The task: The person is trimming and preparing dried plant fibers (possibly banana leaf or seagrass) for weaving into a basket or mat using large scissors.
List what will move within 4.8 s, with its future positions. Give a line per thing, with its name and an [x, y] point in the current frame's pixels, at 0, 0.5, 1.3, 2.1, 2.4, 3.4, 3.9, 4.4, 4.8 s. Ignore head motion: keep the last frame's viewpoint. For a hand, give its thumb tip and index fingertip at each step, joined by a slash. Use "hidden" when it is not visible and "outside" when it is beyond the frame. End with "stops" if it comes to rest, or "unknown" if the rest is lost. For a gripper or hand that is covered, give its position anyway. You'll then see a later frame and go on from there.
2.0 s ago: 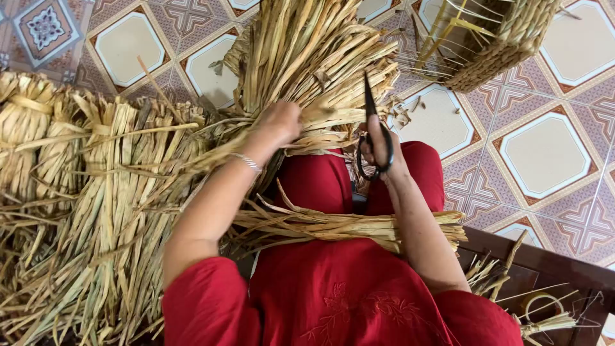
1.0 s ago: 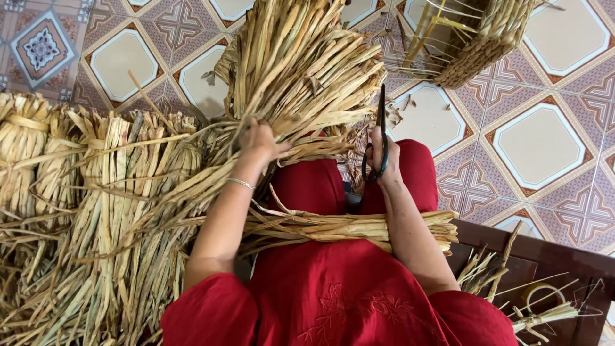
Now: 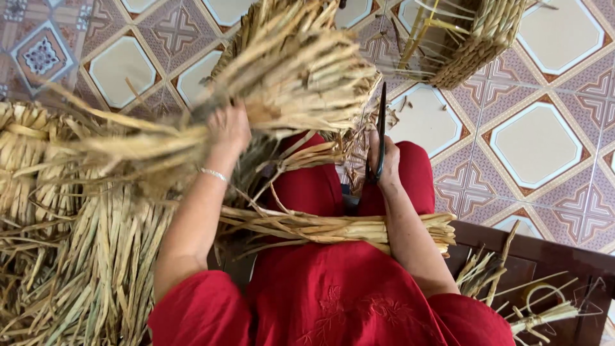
large black scissors: [381, 133] [379, 130] [380, 129] [322, 150] [321, 152] [325, 144] [320, 145] [314, 147] [311, 148]
thick bunch of long dried fibers: [207, 133] [241, 164] [212, 121] [130, 168] [43, 197] [203, 195] [212, 179] [188, 190] [231, 154]
left hand: [234, 120]/[234, 99] [300, 163]/[289, 163] [239, 106]/[235, 105] [160, 159]/[147, 156] [67, 178]/[47, 182] [204, 169]/[198, 176] [215, 140]/[209, 147] [222, 140]/[216, 134] [272, 108]/[264, 100]
right hand: [373, 131]/[371, 146] [370, 130]/[366, 141] [371, 131]/[370, 143] [317, 163]/[327, 141] [315, 164]/[325, 142] [320, 159]/[326, 147] [316, 162]/[321, 144] [312, 164]/[317, 145] [309, 164]/[313, 148]

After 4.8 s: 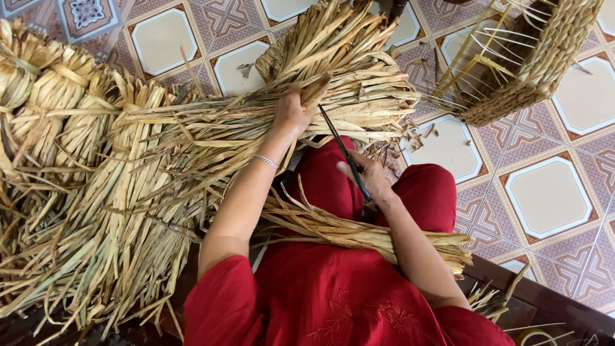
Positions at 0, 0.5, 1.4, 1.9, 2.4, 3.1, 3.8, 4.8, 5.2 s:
large black scissors: [345, 152] [342, 155] [358, 147] [367, 152] [371, 155] [412, 129] [430, 121] [443, 117] [473, 117]
thick bunch of long dried fibers: [264, 139] [241, 157] [306, 160] [329, 165] [331, 166] [346, 169] [348, 165] [343, 159] [351, 158]
left hand: [315, 104]/[309, 94] [275, 111]/[268, 98] [332, 125]/[329, 113] [352, 134]/[351, 126] [355, 131]/[354, 125] [376, 159]/[378, 152] [377, 170]/[383, 144] [379, 159]/[391, 103] [390, 166]/[395, 117]
right hand: [341, 166]/[346, 152] [340, 170]/[343, 155] [364, 167]/[355, 145] [361, 168]/[366, 151] [373, 170]/[360, 150] [388, 149]/[404, 129] [407, 142]/[413, 129] [393, 141]/[404, 128] [426, 129]/[437, 117]

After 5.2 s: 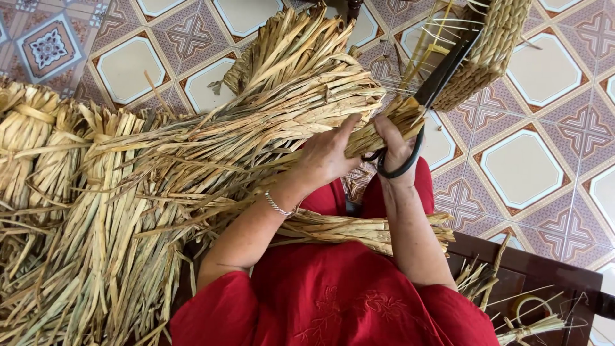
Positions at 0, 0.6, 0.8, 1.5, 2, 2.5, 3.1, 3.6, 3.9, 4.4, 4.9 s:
large black scissors: [423, 103] [441, 115] [433, 130] [391, 161] [387, 154] [385, 152] [382, 158] [388, 173] [393, 158] [373, 187] [377, 170]
thick bunch of long dried fibers: [322, 159] [256, 35] [303, 8] outside [223, 22] [222, 36] [229, 48] [218, 44] [218, 46] [217, 24] [212, 27]
left hand: [360, 160]/[356, 114] [301, 74]/[304, 67] [279, 24]/[282, 16] outside outside/[223, 4] [207, 8]/[221, 17] [211, 19]/[223, 26] [194, 13]/[207, 24] [196, 16]/[207, 25] outside/[204, 4] [191, 0]/[208, 9]
right hand: [384, 120]/[392, 108] [435, 121]/[423, 112] [425, 139]/[412, 128] [403, 175]/[375, 158] [390, 162]/[377, 154] [385, 161]/[379, 152] [386, 162]/[372, 163] [414, 174]/[371, 173] [415, 152]/[376, 154] [398, 181]/[357, 186] [395, 159]/[364, 165]

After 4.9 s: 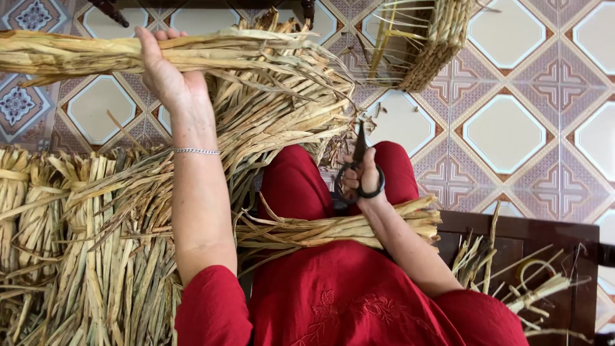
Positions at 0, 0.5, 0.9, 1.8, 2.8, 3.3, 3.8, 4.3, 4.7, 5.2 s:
large black scissors: [358, 161] [328, 156] [332, 140] [337, 143] [525, 167] [575, 197] [420, 153] [383, 139] [383, 139] [389, 134]
thick bunch of long dried fibers: [163, 54] [180, 46] [184, 50] [173, 66] [325, 187] [330, 215] [325, 222] [303, 224] hidden hidden
left hand: [137, 32]/[156, 37] [152, 22]/[165, 19] [157, 27]/[172, 27] [140, 42]/[155, 47] [365, 200]/[348, 181] [380, 230]/[363, 200] [383, 235]/[384, 202] [345, 232]/[332, 209] [333, 208]/[309, 211] [343, 120]/[341, 122]
right hand: [374, 148]/[345, 159] [344, 142]/[313, 158] [345, 122]/[316, 142] [354, 129]/[323, 144] [549, 166]/[503, 157] [603, 200]/[546, 178] [432, 148]/[397, 145] [385, 128]/[367, 138] [383, 130]/[367, 137] [390, 131]/[374, 133]

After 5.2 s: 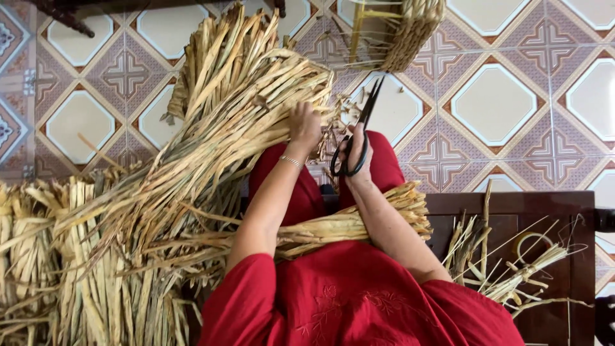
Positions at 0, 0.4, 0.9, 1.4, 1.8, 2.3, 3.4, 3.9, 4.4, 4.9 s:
large black scissors: [361, 127] [336, 137] [338, 135] [339, 137] [367, 133] [357, 135] [339, 140] [359, 134] [349, 135] [385, 128]
small bunch of dried fiber strips: hidden hidden hidden hidden [299, 126] [303, 117] [305, 135] [298, 118] [293, 114] [300, 140]
left hand: [317, 117]/[315, 119] [309, 111]/[309, 115] [316, 117]/[315, 122] [313, 118]/[314, 123] [310, 127]/[311, 123] [308, 116]/[306, 124] [318, 121]/[319, 122] [300, 114]/[297, 117] [304, 114]/[301, 121] [304, 141]/[302, 146]
right hand: [361, 125]/[347, 127] [336, 144]/[332, 138] [335, 144]/[337, 135] [334, 143]/[335, 146] [375, 130]/[353, 133] [361, 137]/[346, 138] [334, 147]/[334, 152] [365, 133]/[345, 138] [353, 139]/[339, 143] [359, 130]/[367, 124]

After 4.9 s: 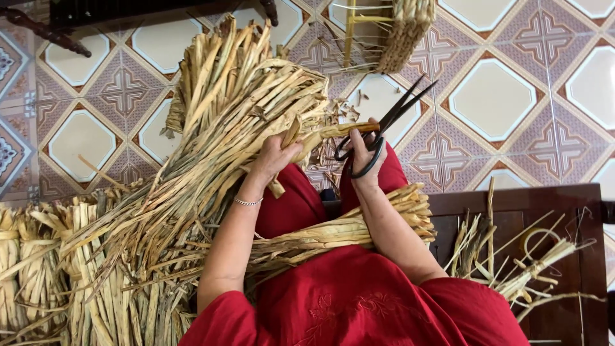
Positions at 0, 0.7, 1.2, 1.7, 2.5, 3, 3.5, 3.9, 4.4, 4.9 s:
large black scissors: [381, 128] [372, 130] [360, 131] [324, 148] [355, 137] [353, 141] [338, 144] [334, 143] [330, 146] [330, 147]
small bunch of dried fiber strips: [296, 144] [309, 146] [308, 147] [295, 138] [270, 122] [288, 128] [298, 130] [303, 139] stops
left hand: [301, 146]/[298, 150] [335, 144]/[330, 140] [327, 140]/[328, 142] [309, 123]/[306, 119] [286, 105]/[282, 104] [293, 119]/[290, 124] [311, 122]/[306, 124] [319, 130]/[315, 128] [315, 122]/[313, 120] [313, 122]/[311, 122]
right hand: [355, 131]/[363, 125] [344, 141]/[360, 122] [338, 142]/[350, 124] [319, 160]/[324, 141] [358, 138]/[340, 143] [357, 140]/[339, 146] [339, 145]/[329, 147] [332, 149]/[330, 147] [325, 157]/[328, 156] [327, 157]/[324, 150]

